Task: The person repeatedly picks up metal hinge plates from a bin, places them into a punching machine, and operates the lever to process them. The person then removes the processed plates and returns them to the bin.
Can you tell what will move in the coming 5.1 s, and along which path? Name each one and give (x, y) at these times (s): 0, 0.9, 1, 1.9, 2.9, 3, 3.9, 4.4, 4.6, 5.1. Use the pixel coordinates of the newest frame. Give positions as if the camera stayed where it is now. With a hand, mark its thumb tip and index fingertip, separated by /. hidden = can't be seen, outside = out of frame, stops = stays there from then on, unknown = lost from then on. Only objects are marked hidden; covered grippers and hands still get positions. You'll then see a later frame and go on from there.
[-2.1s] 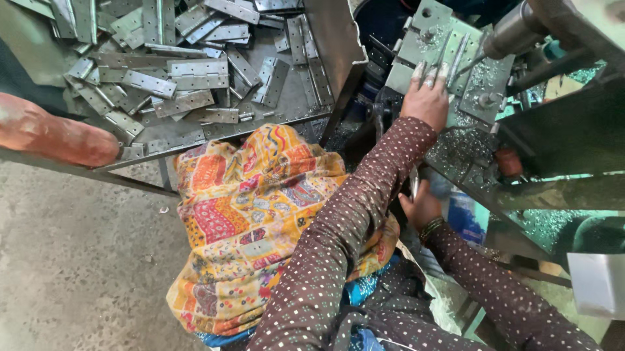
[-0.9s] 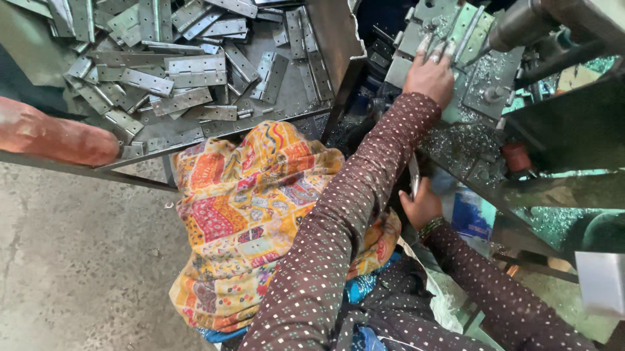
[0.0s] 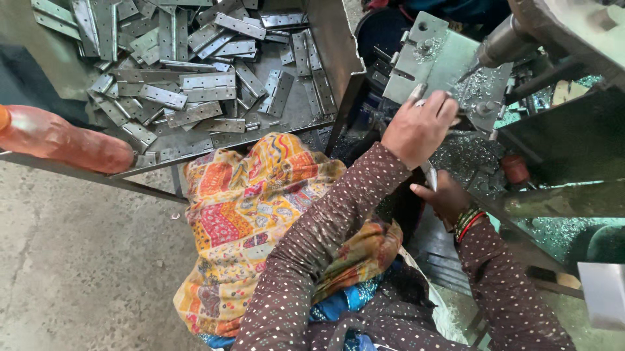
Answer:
steel hinge plate: (430, 101) (425, 101) (442, 103) (448, 88) (459, 69) (454, 70) (453, 64) stops
steel hinge plate: (208, 86) (208, 86) (208, 86) (208, 86) (208, 86) (208, 86) (208, 86) (218, 89) (221, 92) (317, 117)
metal machine lever: (432, 179) (432, 183) (433, 182) (438, 174) (420, 188) (420, 190) (432, 190) (435, 193) (440, 192) (435, 194)
left hand: (452, 120)/(448, 111) (414, 123)/(413, 104) (428, 128)/(427, 105) (436, 109)/(432, 100) (443, 102)/(440, 89) (443, 109)/(438, 99) (381, 127)/(375, 112) (228, 100)/(225, 92) (223, 101)/(224, 98) (300, 109)/(278, 86)
right hand: (414, 187)/(433, 188) (413, 191)/(434, 189) (413, 191)/(435, 190) (418, 191)/(445, 186) (402, 204)/(423, 195) (406, 205)/(430, 193) (412, 198)/(432, 196) (416, 201)/(435, 199) stops

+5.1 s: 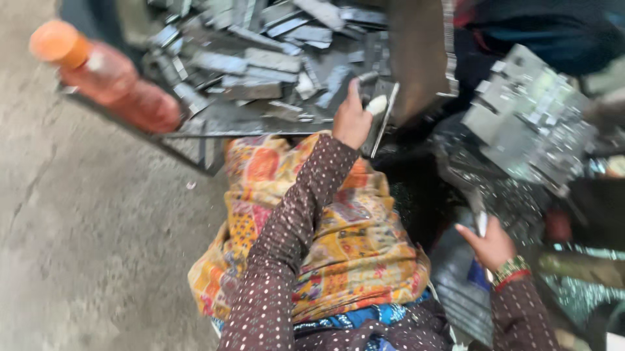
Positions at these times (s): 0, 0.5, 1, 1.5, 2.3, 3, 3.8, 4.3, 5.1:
steel hinge plate: (379, 112) (506, 139) (522, 132) (527, 129) (548, 107) (565, 93) (509, 153) (494, 117) (525, 132)
metal machine lever: (481, 224) (478, 218) (483, 211) (464, 214) (491, 203) (492, 210) (485, 213) (486, 211) (482, 214)
left hand: (373, 101)/(358, 72) (506, 138)/(496, 128) (509, 159)/(509, 146) (511, 156)/(511, 145) (528, 139)/(526, 131) (541, 125)/(533, 124) (493, 173)/(502, 159) (535, 159)/(545, 138) (513, 159)/(510, 143)
right hand: (458, 228)/(480, 229) (458, 224)/(484, 220) (463, 217)/(493, 216) (447, 223)/(476, 216) (467, 218)/(495, 217) (465, 217)/(494, 214) (463, 217)/(486, 220) (463, 216)/(480, 221) (460, 219)/(484, 212)

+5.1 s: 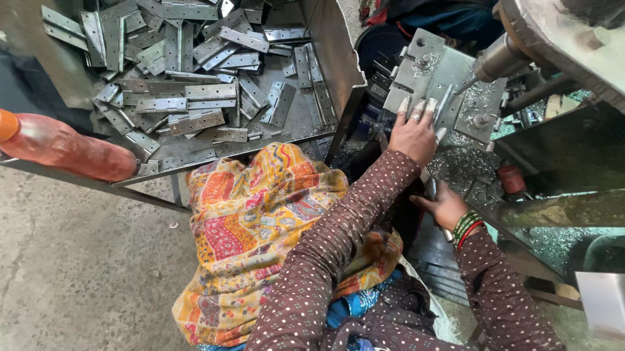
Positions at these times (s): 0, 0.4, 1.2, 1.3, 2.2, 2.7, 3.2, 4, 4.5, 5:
steel hinge plate: (440, 107) (442, 101) (448, 96) (456, 85) (464, 68) (451, 74) stops
steel hinge plate: (197, 122) (197, 122) (197, 122) (197, 122) (197, 122) (197, 122) (202, 121) (355, 99) (437, 123) (445, 102)
metal machine lever: (432, 189) (416, 193) (426, 192) (439, 183) (418, 196) (431, 191) (434, 194) (422, 197) (431, 185) (418, 198)
left hand: (435, 133)/(430, 120) (430, 132)/(429, 118) (436, 128)/(436, 114) (441, 123)/(439, 113) (449, 107)/(444, 104) (334, 116)/(334, 105) (210, 115)/(212, 111) (335, 118)/(339, 90) (445, 149)/(427, 133) (437, 124)/(436, 112)
right hand: (414, 198)/(434, 187) (402, 209)/(423, 199) (409, 204)/(436, 194) (420, 199)/(445, 197) (403, 206)/(426, 193) (413, 204)/(435, 200) (416, 203)/(435, 199) (403, 202)/(429, 195) (412, 197)/(434, 180) (402, 213)/(422, 204)

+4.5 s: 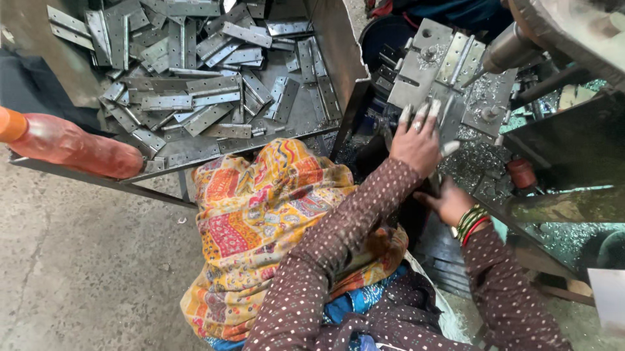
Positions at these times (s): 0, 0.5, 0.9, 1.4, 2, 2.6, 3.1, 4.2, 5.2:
steel hinge plate: (441, 119) (450, 97) (450, 93) (452, 87) (453, 84) (461, 71) (475, 57) (446, 101) (423, 100)
metal machine lever: (436, 182) (422, 195) (439, 180) (435, 186) (423, 192) (423, 192) (429, 189) (441, 181) (437, 182)
left hand: (449, 146)/(431, 129) (442, 120)/(441, 108) (437, 123)/(436, 110) (440, 113)/(436, 104) (439, 116)/(437, 107) (449, 114)/(446, 108) (457, 95)/(451, 94) (436, 135)/(435, 123) (436, 118)/(407, 99)
right hand: (415, 195)/(438, 178) (405, 210)/(426, 202) (420, 198)/(447, 186) (415, 195)/(444, 180) (410, 205)/(435, 190) (408, 207)/(429, 199) (410, 202)/(429, 193) (425, 188)/(441, 184) (418, 188)/(438, 180)

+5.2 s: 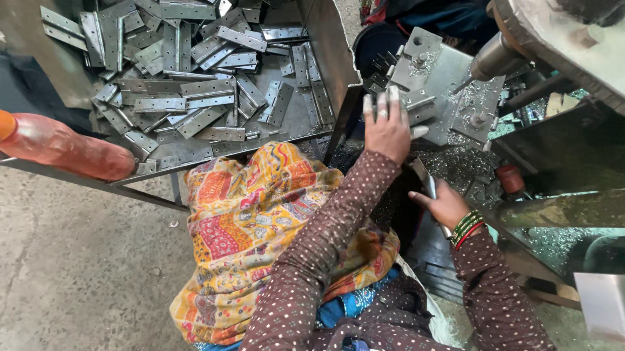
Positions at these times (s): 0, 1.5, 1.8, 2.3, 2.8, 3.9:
steel hinge plate: (414, 107) (441, 82) (440, 90) (439, 95) (449, 77) (434, 82)
metal machine lever: (430, 186) (419, 186) (431, 181) (425, 191) (417, 199) (432, 191)
left hand: (427, 124)/(398, 106) (431, 110)/(427, 105) (430, 120)/(428, 110) (430, 118)/(427, 110) (437, 119)/(435, 104) (281, 117)/(278, 106)
right hand: (411, 193)/(431, 185) (405, 204)/(428, 191) (410, 198)/(438, 186) (405, 202)/(434, 179) (402, 213)/(421, 207) (414, 200)/(434, 200)

